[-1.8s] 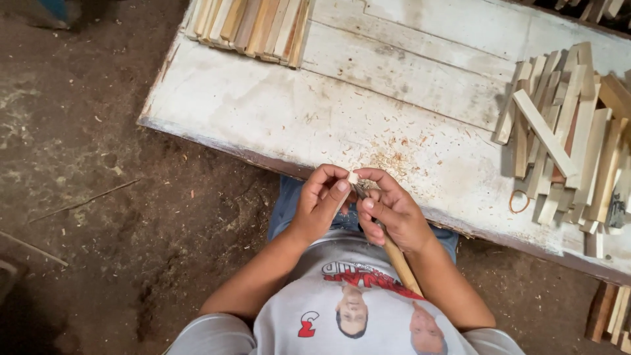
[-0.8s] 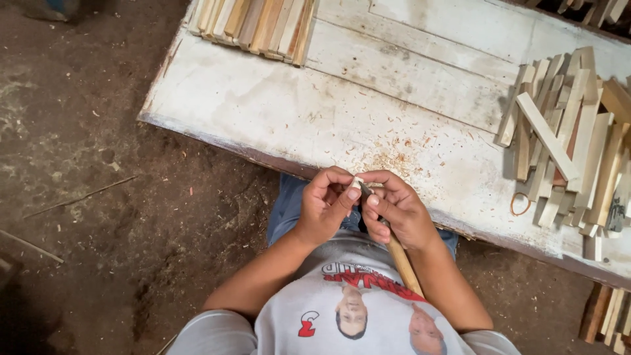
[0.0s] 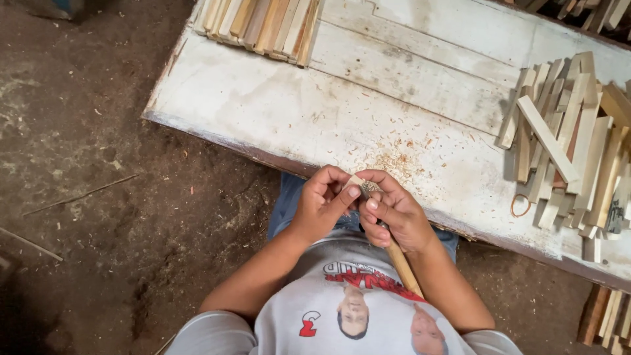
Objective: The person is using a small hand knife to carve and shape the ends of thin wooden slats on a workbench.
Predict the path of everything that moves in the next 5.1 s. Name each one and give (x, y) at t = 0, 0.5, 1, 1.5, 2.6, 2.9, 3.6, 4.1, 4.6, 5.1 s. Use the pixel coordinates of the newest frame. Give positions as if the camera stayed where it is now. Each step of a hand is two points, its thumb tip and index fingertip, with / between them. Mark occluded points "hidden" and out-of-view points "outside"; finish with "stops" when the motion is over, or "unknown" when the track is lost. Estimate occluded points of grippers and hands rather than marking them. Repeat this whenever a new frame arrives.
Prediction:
carving knife with long wooden handle: (396, 254) (407, 251) (408, 243) (402, 237) (334, 41) (392, 72) (516, 305) (481, 278) (425, 270) (422, 271)
pale wooden slat: (348, 192) (350, 193) (352, 201) (350, 191) (279, 4) (272, 9) stops
pale wooden slat: (547, 139) (547, 139) (547, 139) (547, 139) (547, 139) (547, 139) (526, 127) (425, 173) (377, 191) (374, 199)
left hand: (355, 188)/(353, 185) (360, 191)/(356, 186) (357, 198)/(360, 201) (353, 190)/(355, 178) (270, 49)/(263, 46) (271, 43)/(262, 49) (554, 175)/(568, 166) (451, 178)/(451, 165) (385, 189)/(386, 181) (389, 192)/(385, 192)
right hand: (368, 203)/(358, 176) (388, 192)/(378, 168) (388, 182)/(381, 160) (369, 186)/(367, 155) outside outside (558, 250)/(536, 226) (477, 217)/(470, 188) (401, 209)/(397, 177) (400, 212)/(396, 180)

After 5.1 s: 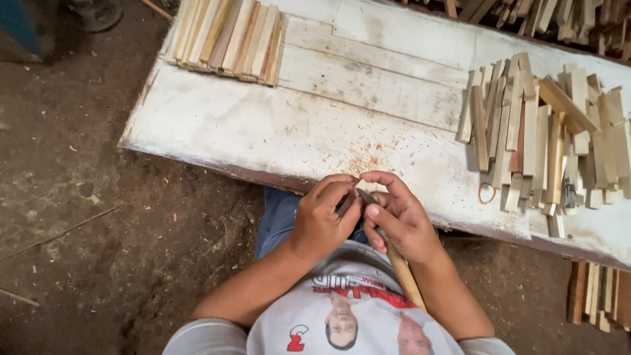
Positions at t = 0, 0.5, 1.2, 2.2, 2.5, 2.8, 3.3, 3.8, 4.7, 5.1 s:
carving knife with long wooden handle: (397, 261) (410, 253) (388, 261) (386, 254) (384, 259) (380, 261) (381, 258) (384, 257) (384, 255) (375, 258)
pale wooden slat: (347, 200) (348, 200) (336, 200) (333, 200) (327, 222) (326, 214) (329, 208) (327, 205) (329, 209) (325, 201)
left hand: (358, 191)/(354, 191) (356, 200)/(352, 196) (343, 195)/(340, 197) (336, 197)/(332, 194) (329, 191)/(336, 192) (334, 200)/(333, 199) (332, 199)/(333, 200) (329, 196)/(336, 193) (334, 207)/(331, 202) (316, 192)/(334, 191)
right hand: (371, 209)/(364, 179) (393, 193)/(384, 172) (358, 212)/(348, 187) (359, 203)/(350, 187) (355, 208)/(344, 185) (350, 214)/(337, 186) (352, 206)/(342, 189) (359, 207)/(349, 178) (357, 200)/(347, 183) (344, 213)/(332, 185)

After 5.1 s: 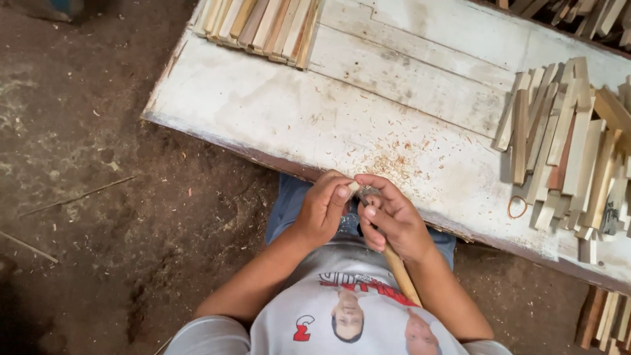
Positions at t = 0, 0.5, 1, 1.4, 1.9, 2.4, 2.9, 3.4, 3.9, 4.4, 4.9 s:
carving knife with long wooden handle: (393, 260) (403, 258) (431, 253) (415, 255) (407, 262) (409, 262) (400, 263) (404, 256) (398, 260) (397, 261) (405, 257)
pale wooden slat: (347, 195) (318, 197) (369, 238) (358, 233) (362, 202) (357, 199) (352, 200) (355, 210) (354, 201) (353, 198) (359, 204)
left hand: (340, 185)/(357, 186) (266, 154)/(299, 181) (334, 227)/(351, 207) (387, 216)/(385, 222) (373, 197)/(378, 180) (362, 194)/(366, 197) (361, 198)/(357, 198) (370, 211)/(365, 205) (360, 196)/(359, 188) (359, 195)/(353, 186) (365, 203)/(362, 193)
right hand: (366, 209)/(356, 179) (378, 202)/(369, 176) (410, 193)/(411, 171) (395, 185)/(389, 170) (384, 207)/(380, 181) (391, 211)/(383, 185) (374, 214)/(367, 191) (383, 198)/(377, 182) (374, 209)/(367, 183) (371, 213)/(364, 185) (383, 197)/(376, 180)

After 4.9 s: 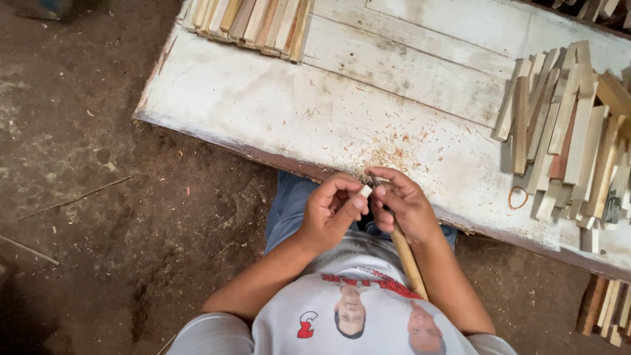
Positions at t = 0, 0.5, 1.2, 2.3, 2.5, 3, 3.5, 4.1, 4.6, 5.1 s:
carving knife with long wooden handle: (404, 251) (397, 254) (405, 249) (332, 39) (390, 83) (508, 272) (498, 274) (426, 252) (426, 253) (409, 261)
pale wooden slat: (357, 199) (350, 192) (348, 197) (273, 0) (270, 8) stops
brown wooden slat: (520, 125) (520, 125) (520, 125) (520, 125) (519, 124) (517, 122) (458, 146) (382, 173) (388, 186) (356, 192)
left hand: (362, 198)/(359, 189) (351, 181)/(356, 187) (349, 196)/(357, 190) (275, 34)/(263, 31) (282, 31)/(270, 24) (517, 157)/(528, 156) (466, 140)/(469, 114) (385, 171)/(394, 150) (391, 181)/(395, 160) (364, 191)/(364, 180)
right hand: (381, 191)/(373, 174) (370, 203)/(362, 177) (382, 189)/(374, 168) outside (332, 1)/outside (548, 211)/(529, 184) (511, 207)/(502, 178) (401, 189)/(397, 154) (407, 191)/(401, 167) (388, 207)/(378, 171)

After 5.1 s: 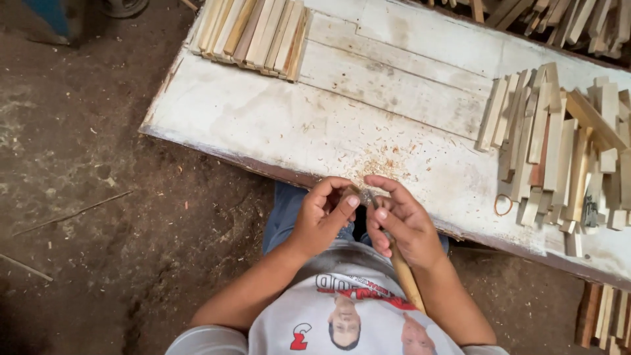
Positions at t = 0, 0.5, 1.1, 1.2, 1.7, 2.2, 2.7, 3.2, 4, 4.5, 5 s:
carving knife with long wooden handle: (399, 263) (397, 262) (398, 259) (401, 257) (389, 258) (396, 258) (395, 255) (390, 262) (410, 242) (390, 257) (399, 256)
brown wooden slat: (348, 200) (356, 215) (345, 206) (343, 201) (344, 200) (344, 208) (330, 213) (307, 208) (346, 206) (347, 197) (348, 200)
left hand: (356, 198)/(356, 189) (366, 218)/(359, 210) (353, 210)/(349, 203) (346, 197)/(355, 198) (341, 193)/(351, 197) (342, 193)/(356, 208) (319, 196)/(343, 224) (245, 173)/(263, 193) (353, 210)/(360, 200) (355, 198)/(358, 175) (362, 205)/(359, 184)
right hand: (379, 213)/(368, 179) (372, 206)/(364, 189) (376, 200)/(369, 182) (380, 201)/(371, 180) (361, 211)/(352, 188) (375, 204)/(365, 180) (374, 198)/(365, 177) (355, 217)/(347, 199) (388, 175)/(387, 146) (363, 206)/(359, 173) (376, 198)/(368, 178)

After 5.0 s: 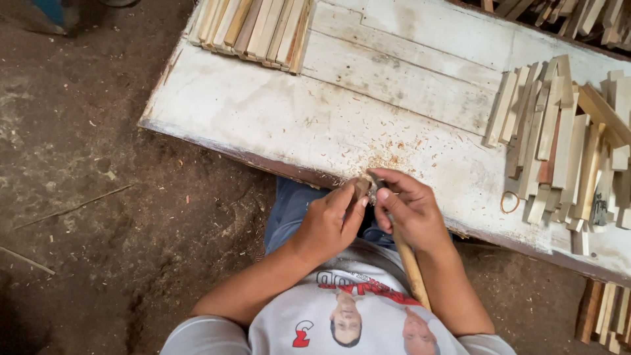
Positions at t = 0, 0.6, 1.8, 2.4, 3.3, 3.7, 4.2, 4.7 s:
carving knife with long wooden handle: (406, 252) (407, 249) (391, 254) (393, 255) (400, 248) (384, 254) (393, 249) (389, 133)
brown wooden slat: (355, 195) (356, 189) (339, 194) (335, 212) (339, 211) (336, 197) (340, 207) (327, 88)
left hand: (369, 201)/(366, 179) (360, 197)/(361, 175) (345, 189)/(345, 190) (345, 211)/(338, 202) (328, 202)/(347, 203) (324, 185)/(339, 190) (330, 200)/(344, 218) (311, 144)/(305, 123)
right hand: (383, 193)/(376, 173) (385, 186)/(376, 167) (362, 203)/(352, 181) (365, 197)/(355, 176) (374, 188)/(365, 168) (353, 207)/(343, 181) (361, 200)/(359, 165) (351, 49)/(357, 20)

